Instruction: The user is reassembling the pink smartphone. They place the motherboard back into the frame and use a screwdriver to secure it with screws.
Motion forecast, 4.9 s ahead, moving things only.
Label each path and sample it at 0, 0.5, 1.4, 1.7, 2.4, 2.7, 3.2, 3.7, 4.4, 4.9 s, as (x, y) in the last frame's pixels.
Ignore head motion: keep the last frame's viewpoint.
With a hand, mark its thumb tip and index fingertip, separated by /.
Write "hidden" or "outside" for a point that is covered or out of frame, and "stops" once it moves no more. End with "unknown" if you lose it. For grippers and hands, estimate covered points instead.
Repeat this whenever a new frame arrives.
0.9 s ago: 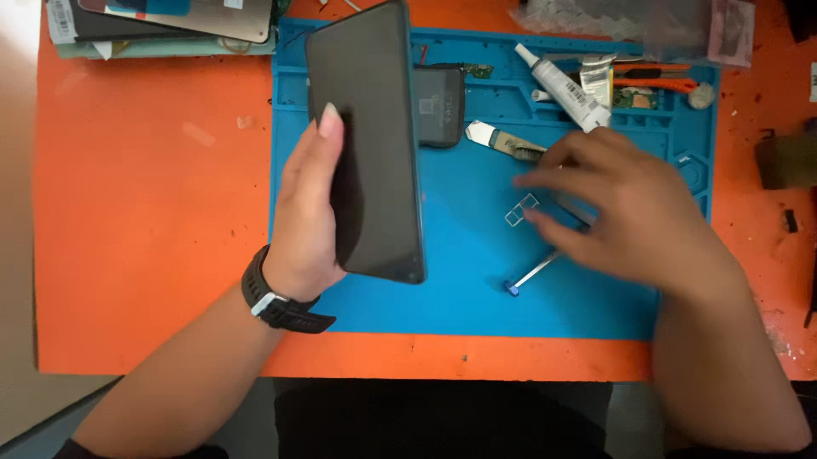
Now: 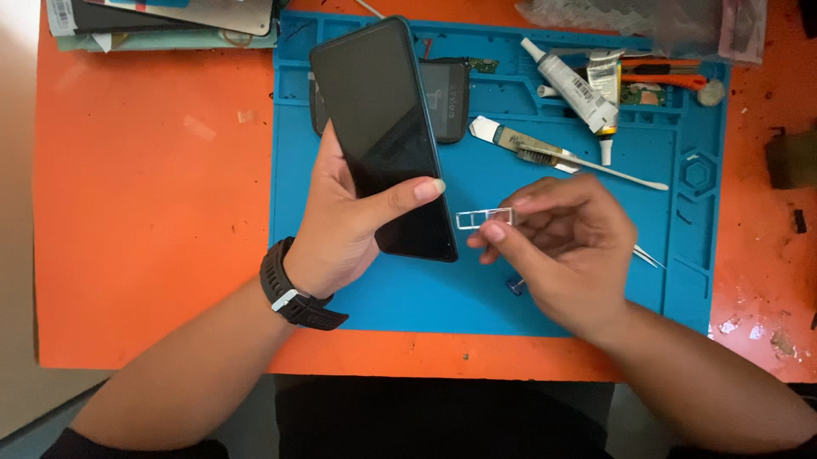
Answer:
teal smartphone with black screen: (383, 138) (387, 143) (381, 144) (408, 121) (518, 124) (416, 177) (424, 176) (370, 135) (408, 183) (449, 121)
left hand: (428, 197)/(383, 102) (437, 199)/(390, 104) (440, 196)/(384, 104) (383, 159)/(380, 137) (460, 215)/(473, 185) (452, 216)/(481, 165) (366, 186)/(495, 147) (379, 134)/(425, 99) (439, 219)/(402, 141) (445, 98)/(442, 82)
right hand: (491, 238)/(517, 216) (488, 240)/(515, 219) (454, 255)/(462, 228) (527, 207)/(540, 167) (546, 181)/(538, 152) (434, 341)/(420, 245) (422, 274)/(395, 237) (429, 272)/(425, 249) (437, 284)/(425, 270) (427, 346)/(460, 268)

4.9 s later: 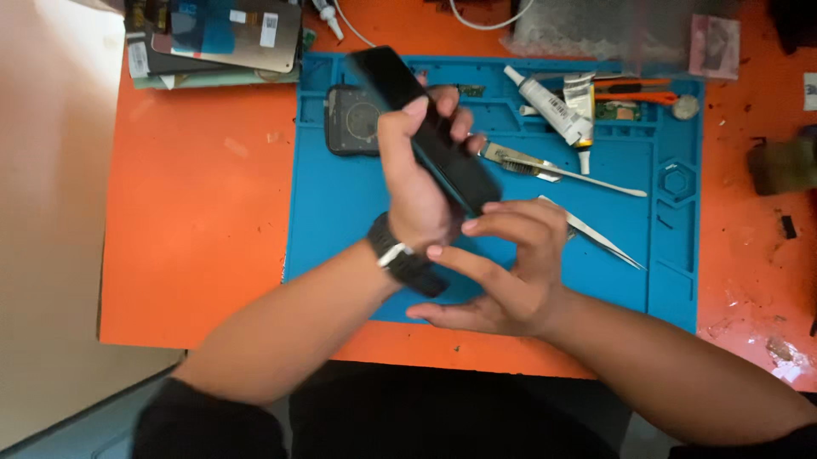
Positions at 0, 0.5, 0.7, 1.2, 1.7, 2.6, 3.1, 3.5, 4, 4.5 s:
teal smartphone with black screen: (428, 131) (416, 114) (416, 107) (426, 139) (418, 175) (544, 178) (536, 197) (502, 184) (451, 166) (478, 156)
left hand: (421, 112)/(422, 101) (382, 69)/(409, 86) (369, 59)/(404, 79) (404, 90)/(424, 49) (406, 165)/(475, 120) (534, 227)/(561, 193) (514, 227)/(526, 212) (499, 234)/(497, 230) (486, 226)/(442, 109) (447, 172)/(430, 102)
right hand: (408, 322)/(436, 254) (433, 265)/(464, 246) (432, 267)/(464, 242) (456, 229)/(460, 179) (409, 287)/(414, 230) (401, 295)/(390, 175) (406, 245)/(408, 193) (405, 261)/(410, 210) (478, 226)/(466, 154) (490, 207)/(527, 123)

